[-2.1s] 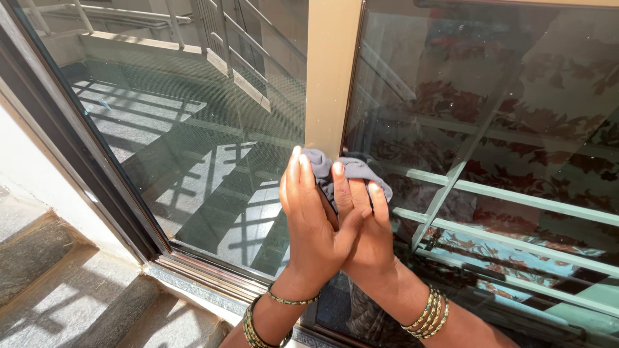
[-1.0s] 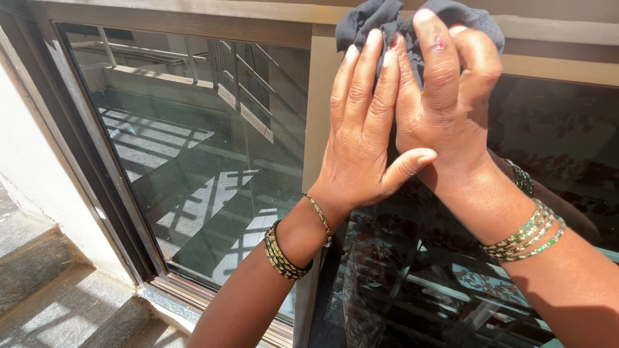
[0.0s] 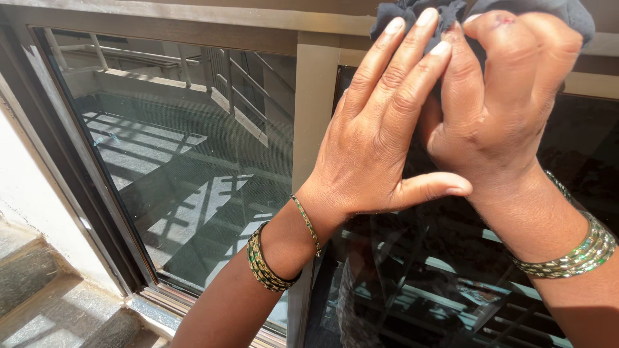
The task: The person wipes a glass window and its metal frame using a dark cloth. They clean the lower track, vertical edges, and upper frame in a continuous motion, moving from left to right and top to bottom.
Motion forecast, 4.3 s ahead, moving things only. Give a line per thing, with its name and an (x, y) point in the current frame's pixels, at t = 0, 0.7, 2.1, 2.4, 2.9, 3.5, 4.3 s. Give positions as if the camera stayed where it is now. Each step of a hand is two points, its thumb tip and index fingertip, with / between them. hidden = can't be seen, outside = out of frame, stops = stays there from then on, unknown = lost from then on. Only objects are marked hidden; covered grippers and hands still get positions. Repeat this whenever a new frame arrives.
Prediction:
dark grey cloth: (469, 17) (474, 31) (608, 64) (520, 19) outside (618, 88) outside
left hand: (466, 181)/(421, 48) (476, 169)/(425, 51) (610, 214)/(555, 86) (513, 159)/(444, 56) outside (596, 233)/(561, 119) outside
right hand: (441, 68)/(444, 35) (452, 78)/(450, 43) (555, 96)/(567, 71) (458, 65)/(471, 26) outside (541, 124)/(550, 112) outside

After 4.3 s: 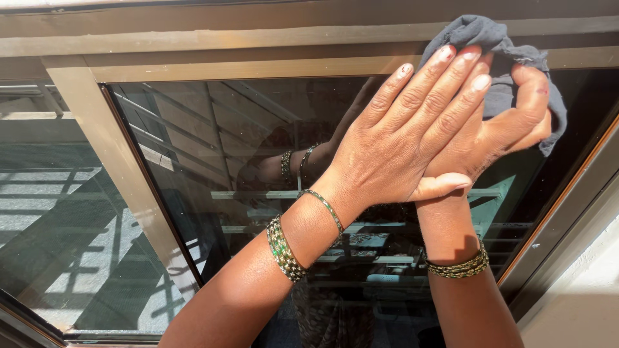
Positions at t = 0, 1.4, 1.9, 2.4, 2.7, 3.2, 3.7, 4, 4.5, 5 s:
dark grey cloth: (495, 72) outside (569, 53) outside outside outside outside outside outside outside
left hand: (480, 182)/(472, 75) outside (527, 188)/(545, 85) outside outside outside outside outside outside outside
right hand: (438, 80)/(491, 71) (552, 84)/(581, 48) (504, 78)/(528, 55) outside outside outside outside outside outside outside

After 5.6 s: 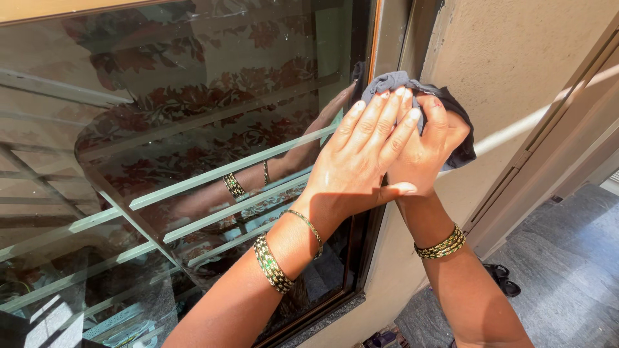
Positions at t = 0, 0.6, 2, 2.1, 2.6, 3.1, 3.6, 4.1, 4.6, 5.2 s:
dark grey cloth: (421, 102) (423, 92) (445, 46) (435, 39) (326, 143) (270, 62) (176, 95) (317, 156) (253, 165) (192, 196)
left hand: (405, 196)/(407, 114) (417, 180)/(414, 91) (433, 148)/(422, 39) (425, 140)/(406, 29) (350, 223)/(315, 156) (332, 176)/(264, 78) (277, 193)/(176, 116) (343, 242)/(308, 169) (289, 237)/(238, 177) (240, 268)/(172, 220)
right hand: (393, 121)/(405, 110) (400, 99)/(414, 87) (408, 47)/(430, 31) (393, 39)/(415, 21) (297, 167)/(304, 143) (237, 82)/(238, 50) (171, 126)/(164, 101) (308, 179)/(311, 172) (243, 191)/(245, 182) (193, 221)/(178, 222)

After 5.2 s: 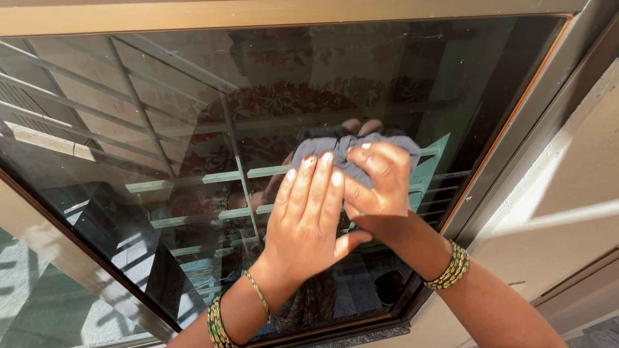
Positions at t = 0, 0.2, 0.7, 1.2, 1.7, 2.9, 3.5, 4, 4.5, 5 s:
dark grey cloth: (350, 157) (321, 190) (311, 59) (283, 181) (220, 39) (77, 81) (3, 121) outside outside (36, 215)
left hand: (372, 234)/(335, 171) (347, 257)/(304, 204) (333, 164)/(280, 66) (313, 253)/(267, 198) (271, 162)/(178, 63) (174, 204)/(16, 124) (101, 225)/outside (64, 243)/outside outside (113, 285)/outside
right hand: (337, 179)/(333, 175) (314, 212)/(303, 206) (280, 84)/(275, 69) (279, 203)/(264, 197) (215, 81)/(179, 63) (82, 138)/(41, 121) (21, 174)/outside outside outside (26, 266)/outside

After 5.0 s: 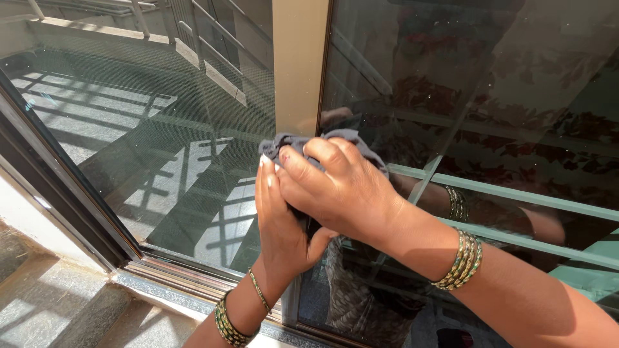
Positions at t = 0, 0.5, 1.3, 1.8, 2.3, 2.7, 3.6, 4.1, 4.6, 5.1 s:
dark grey cloth: (321, 150) (336, 216) (377, 242) (513, 211) (447, 296) (540, 223) outside outside outside outside
left hand: (339, 229)/(272, 177) (357, 278)/(317, 231) (396, 310)/(363, 254) (508, 305)/(497, 226) outside/(435, 305) (545, 313)/(523, 240) outside/(618, 266) outside outside outside
right hand: (301, 187)/(279, 174) (328, 237)/(320, 228) (371, 271)/(364, 253) (479, 227)/(487, 223) (441, 317)/(438, 304) (509, 245)/(525, 236) (585, 261)/(601, 262) outside outside outside

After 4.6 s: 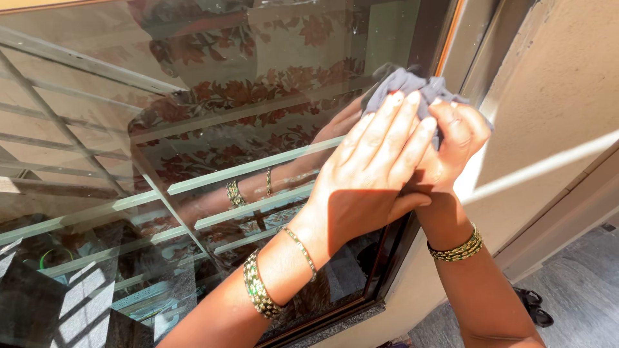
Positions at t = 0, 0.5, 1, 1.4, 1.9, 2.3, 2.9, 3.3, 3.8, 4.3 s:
dark grey cloth: (426, 102) (438, 179) (458, 204) (412, 262) (417, 245) (400, 275) (381, 247) (338, 283) (371, 168) (292, 289)
left hand: (422, 206)/(425, 124) (445, 253)/(449, 189) (446, 280)/(464, 226) (421, 325)/(420, 271) (435, 314)/(431, 258) (407, 335)/(405, 285) (403, 312)/(381, 256) (365, 332)/(347, 286) (391, 245)/(374, 196) (330, 331)/(296, 296)
right hand: (403, 138)/(425, 126) (422, 188)/(440, 181) (446, 220)/(468, 204) (403, 275)/(410, 264) (400, 264)/(418, 254) (382, 292)/(394, 278) (374, 264)/(381, 258) (337, 295)/(342, 290) (305, 205)/(317, 195) (289, 299)/(291, 295)

